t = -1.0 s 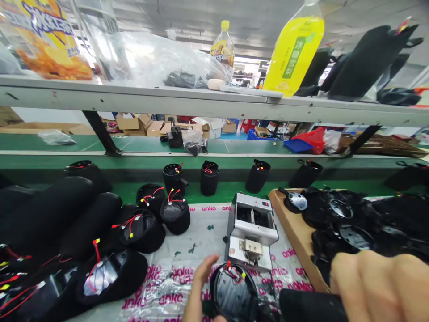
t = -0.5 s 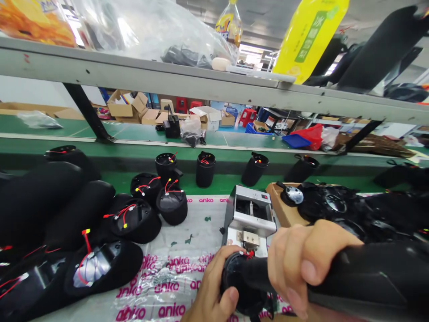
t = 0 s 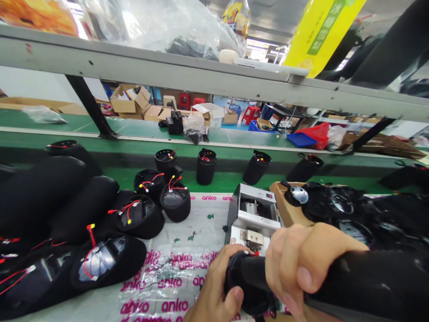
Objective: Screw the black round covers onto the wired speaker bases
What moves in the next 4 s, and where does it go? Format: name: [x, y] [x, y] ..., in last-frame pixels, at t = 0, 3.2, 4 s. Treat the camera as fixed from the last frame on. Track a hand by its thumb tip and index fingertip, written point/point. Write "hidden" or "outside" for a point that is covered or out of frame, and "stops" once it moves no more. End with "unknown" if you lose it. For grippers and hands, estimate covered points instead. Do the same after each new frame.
black electric screwdriver: [335, 284] [377, 295] [342, 279]
black cylindrical wired speaker with strap: [245, 284] [227, 283] [228, 285]
left hand: [243, 290]/[249, 254] [236, 296]/[236, 290] [231, 298]/[235, 293]
right hand: [354, 290]/[309, 292] outside/[426, 298] [356, 289]/[320, 298]

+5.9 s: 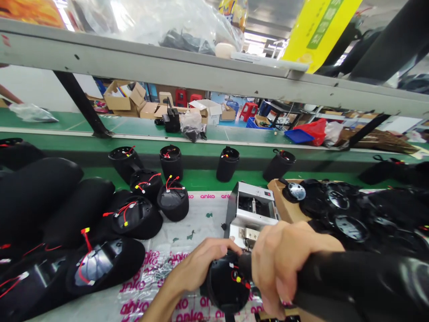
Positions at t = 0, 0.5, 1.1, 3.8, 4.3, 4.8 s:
black electric screwdriver: hidden [312, 262] [342, 259] [267, 292] [319, 298] [396, 307]
left hand: [226, 246]/[242, 259] [228, 241]/[242, 260] [239, 300]/[210, 247] [232, 291]/[212, 254] [224, 289]/[214, 254] [235, 295]/[209, 251]

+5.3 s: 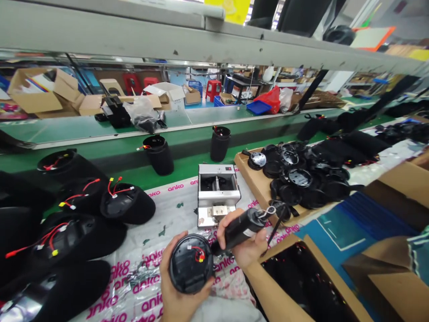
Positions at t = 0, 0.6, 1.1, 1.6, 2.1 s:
black electric screwdriver: [243, 228] [318, 227] [304, 291] [268, 307] hidden
black cylindrical wired speaker with strap: [191, 264] [191, 263] [188, 265] [186, 268] [181, 269]
left hand: [209, 269]/[174, 240] [184, 282]/[180, 254] [206, 274]/[209, 276] [189, 268]/[190, 280] [181, 298]/[182, 283]
right hand: [268, 232]/[224, 228] outside/[303, 215] unknown

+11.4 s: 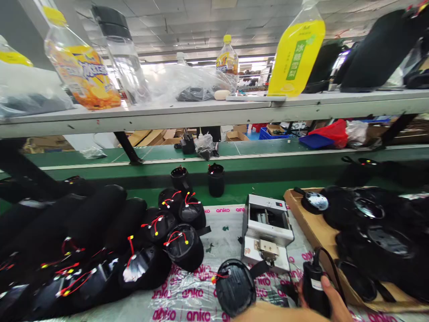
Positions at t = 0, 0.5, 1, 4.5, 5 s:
black electric screwdriver: hidden [357, 260] [300, 235] [281, 256] [308, 249]
black cylindrical wired speaker with strap: [235, 286] [235, 286] [249, 284] hidden hidden

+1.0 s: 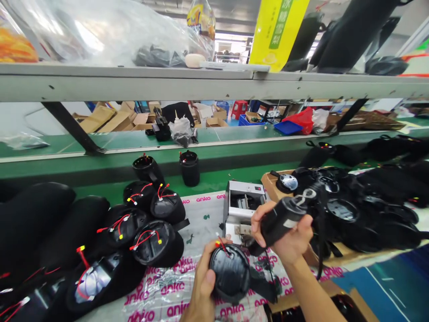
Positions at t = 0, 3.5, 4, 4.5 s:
black electric screwdriver: [280, 219] [265, 252] [296, 242] [333, 230]
right hand: [312, 219]/[257, 222] [237, 245]/[225, 272] unknown

